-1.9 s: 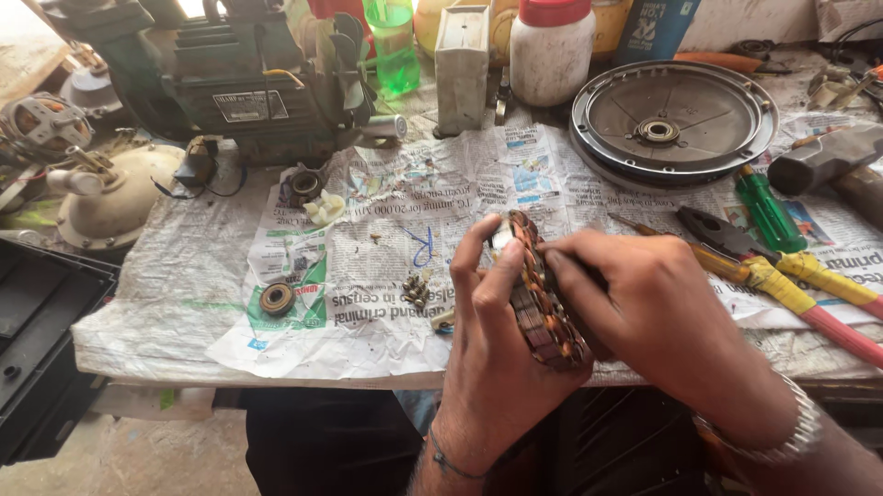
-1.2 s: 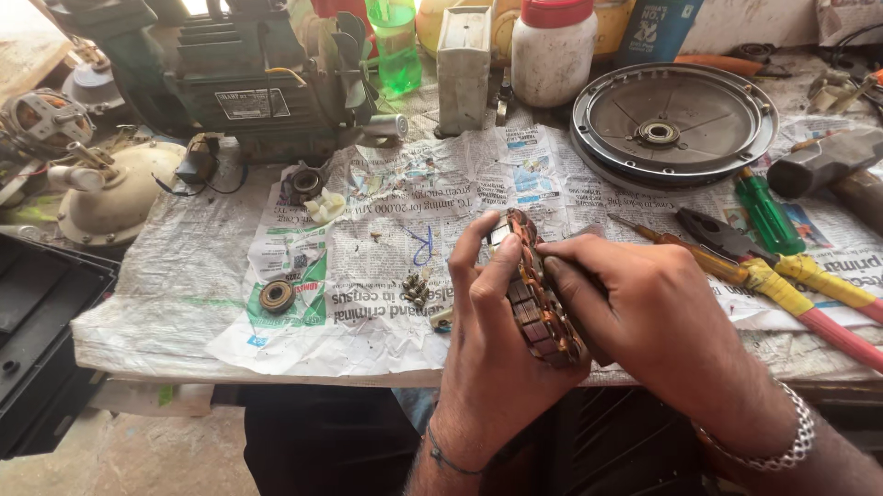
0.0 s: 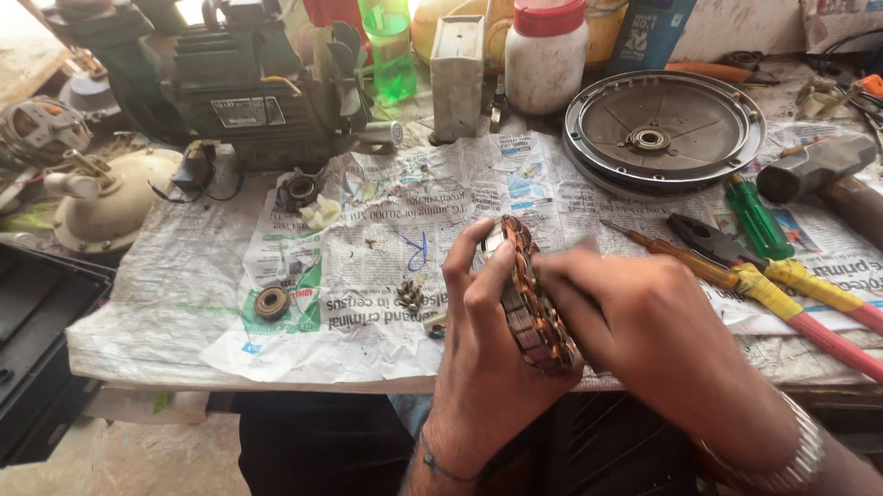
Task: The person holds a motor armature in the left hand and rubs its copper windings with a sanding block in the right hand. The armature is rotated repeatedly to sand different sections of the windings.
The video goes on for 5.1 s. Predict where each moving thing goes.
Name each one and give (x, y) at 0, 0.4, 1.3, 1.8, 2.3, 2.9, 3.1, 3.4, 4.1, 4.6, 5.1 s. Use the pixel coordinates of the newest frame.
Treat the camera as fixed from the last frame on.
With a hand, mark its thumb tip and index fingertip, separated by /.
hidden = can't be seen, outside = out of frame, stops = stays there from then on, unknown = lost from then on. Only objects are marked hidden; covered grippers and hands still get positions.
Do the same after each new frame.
copper-wound motor armature: (531, 296) (530, 294) (525, 296) (524, 296) (523, 300) (524, 315) (510, 294) (509, 291) (514, 290) stops
dark folded sandpaper pad: (582, 296) (580, 293) (654, 281) (725, 237) (728, 249) (734, 254) (741, 253) (670, 256) (588, 286) (583, 292) (579, 303)
left hand: (573, 342)/(506, 241) (575, 344)/(505, 245) (589, 358)/(500, 246) (593, 364)/(497, 246) (565, 374)/(467, 230) (573, 378)/(498, 266) (568, 350)/(478, 273) (566, 346)/(477, 242) (575, 356)/(484, 243) (578, 346)/(493, 247) (561, 341)/(501, 247)
right hand: (563, 300)/(554, 273) (538, 285)/(529, 253) (633, 243)/(604, 202) (708, 166)/(616, 166) (727, 169)/(638, 164) (733, 172)/(639, 168) (737, 170)/(645, 166) (655, 193)/(622, 171) (551, 264)/(548, 219) (543, 279)/(534, 249) (534, 288)/(527, 257)

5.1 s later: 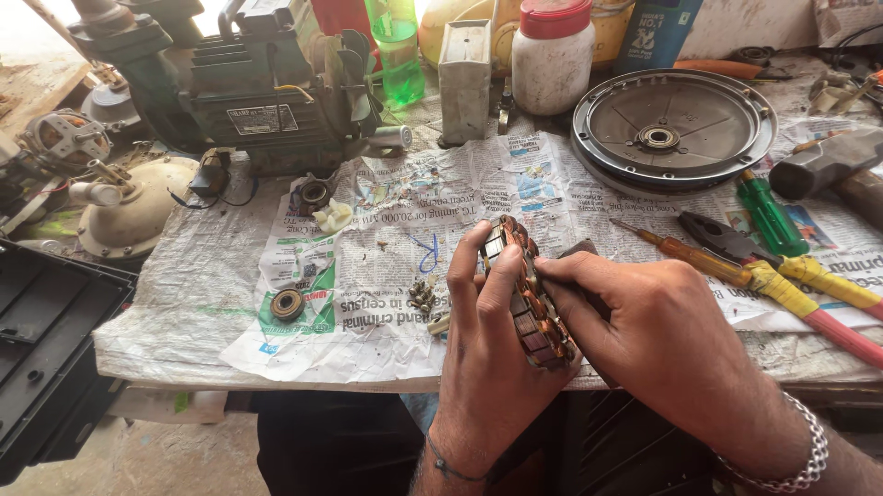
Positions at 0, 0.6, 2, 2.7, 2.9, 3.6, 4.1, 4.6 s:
dark folded sandpaper pad: (590, 302) (574, 290) (573, 299) (574, 291) (568, 282) (671, 255) (651, 261) (621, 299)
left hand: (573, 341)/(512, 247) (575, 347)/(508, 248) (579, 346)/(512, 250) (576, 347)/(512, 250) (575, 344)/(511, 251) (585, 354)/(512, 250) (589, 366)/(490, 236) (584, 351)/(508, 254)
right hand: (545, 287)/(538, 257) (547, 290)/(540, 259) (540, 291)/(537, 261) (542, 288)/(542, 261) (537, 286)/(536, 258) (640, 216)/(631, 190) (619, 225)/(606, 198) (583, 278)/(566, 256)

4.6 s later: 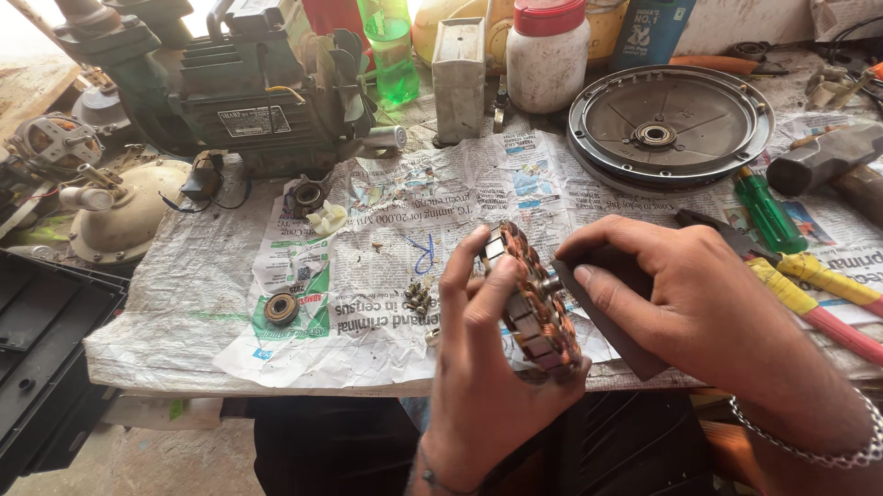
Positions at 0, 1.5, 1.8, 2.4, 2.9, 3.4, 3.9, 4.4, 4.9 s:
dark folded sandpaper pad: (620, 298) (584, 298) (592, 302) (603, 308) (664, 255) (620, 292) (638, 267) (628, 257) (588, 265)
left hand: (583, 351)/(505, 255) (571, 341)/(524, 264) (569, 343)/(532, 266) (571, 345)/(542, 264) (591, 355)/(521, 253) (601, 372)/(504, 244) (597, 359)/(505, 250) (596, 358)/(506, 248) (600, 367)/(513, 254)
right hand: (581, 278)/(564, 256) (552, 294)/(556, 258) (554, 276)/(558, 258) (558, 278)/(562, 259) (639, 225)/(640, 207) (586, 264)/(579, 242) (606, 254)/(600, 216) (596, 257)/(604, 175) (559, 271)/(567, 221)

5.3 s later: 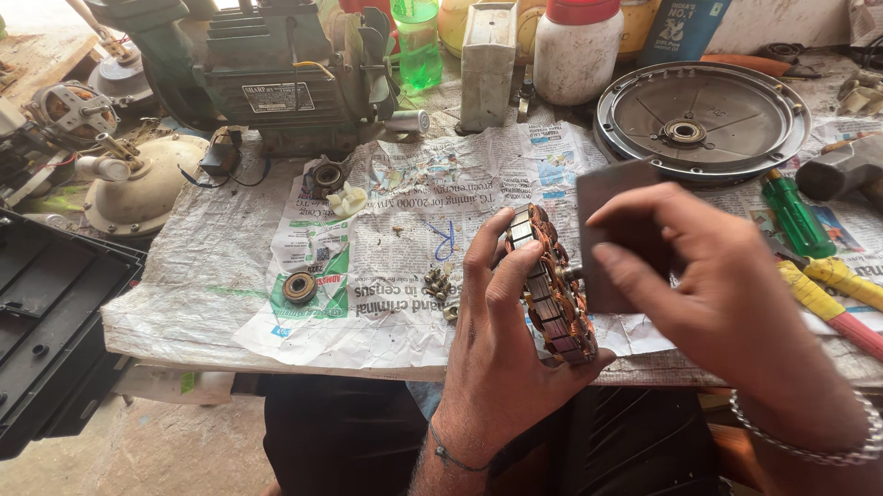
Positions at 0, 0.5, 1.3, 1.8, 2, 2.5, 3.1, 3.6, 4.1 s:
dark folded sandpaper pad: (624, 237) (665, 231) (625, 226) (627, 253) (616, 266) (621, 280) (617, 281) (612, 271) (608, 276)
left hand: (612, 360)/(534, 245) (611, 358)/(535, 242) (614, 356)/(535, 241) (614, 354)/(533, 241) (613, 356)/(534, 241) (613, 351)/(535, 243) (603, 344)/(536, 249) (612, 352)/(537, 243) (598, 347)/(541, 239)
right hand: (602, 258)/(604, 217) (643, 250)/(656, 223) (716, 275)/(622, 201) (615, 285)/(580, 221) (600, 298)/(578, 220) (608, 305)/(591, 220) (596, 308)/(586, 231) (606, 300)/(583, 239) (582, 282)/(573, 246)

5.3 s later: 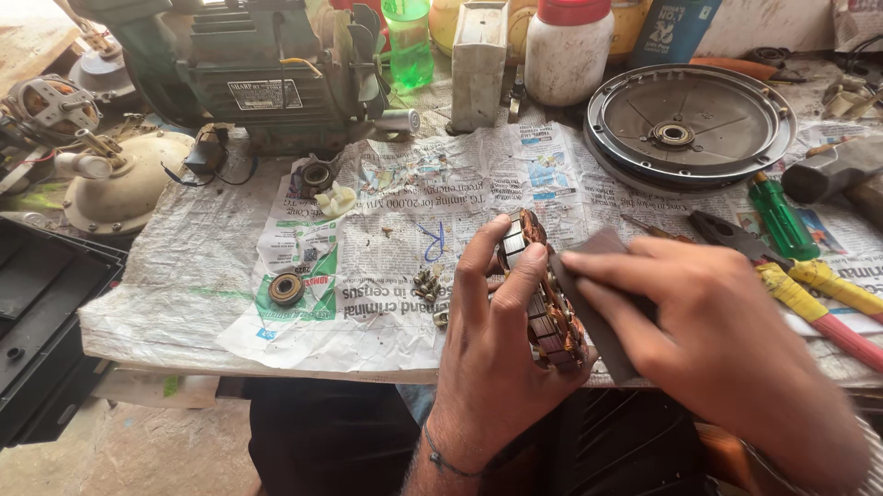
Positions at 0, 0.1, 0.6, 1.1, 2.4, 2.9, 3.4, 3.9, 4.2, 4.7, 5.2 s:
left hand: (578, 343)/(535, 243) (580, 347)/(533, 243) (573, 340)/(527, 243) (582, 371)/(505, 221) (553, 328)/(527, 239) (565, 333)/(528, 238) (559, 332)/(526, 240) (566, 334)/(525, 244) (564, 327)/(523, 242) (563, 330)/(524, 246) (565, 331)/(524, 249)
right hand: (586, 282)/(568, 248) (591, 286)/(573, 251) (579, 285)/(567, 244) (582, 289)/(567, 252) (582, 295)/(572, 254) (591, 303)/(576, 261) (590, 299)/(577, 257) (591, 306)/(574, 264) (577, 299)/(563, 255) (577, 299)/(564, 256) (569, 292)/(560, 251)

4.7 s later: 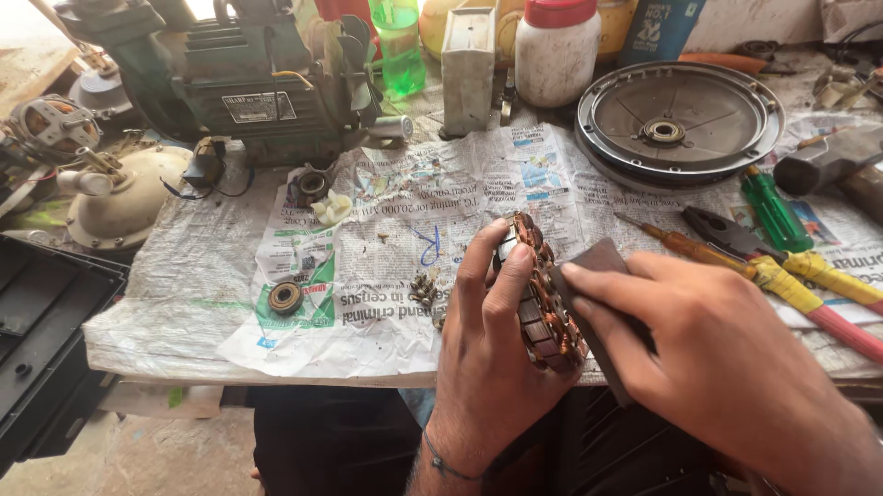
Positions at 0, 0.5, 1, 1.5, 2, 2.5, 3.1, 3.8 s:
dark folded sandpaper pad: (606, 311) (600, 309) (599, 310) (591, 300) (599, 308) (595, 302) (585, 293) (586, 281)
right hand: (574, 298)/(560, 255) (565, 291)/(556, 251) (578, 304)/(565, 264) (571, 295)/(554, 253) (574, 302)/(554, 255) (574, 298)/(557, 249) (571, 302)/(557, 255) (580, 320)/(554, 234)

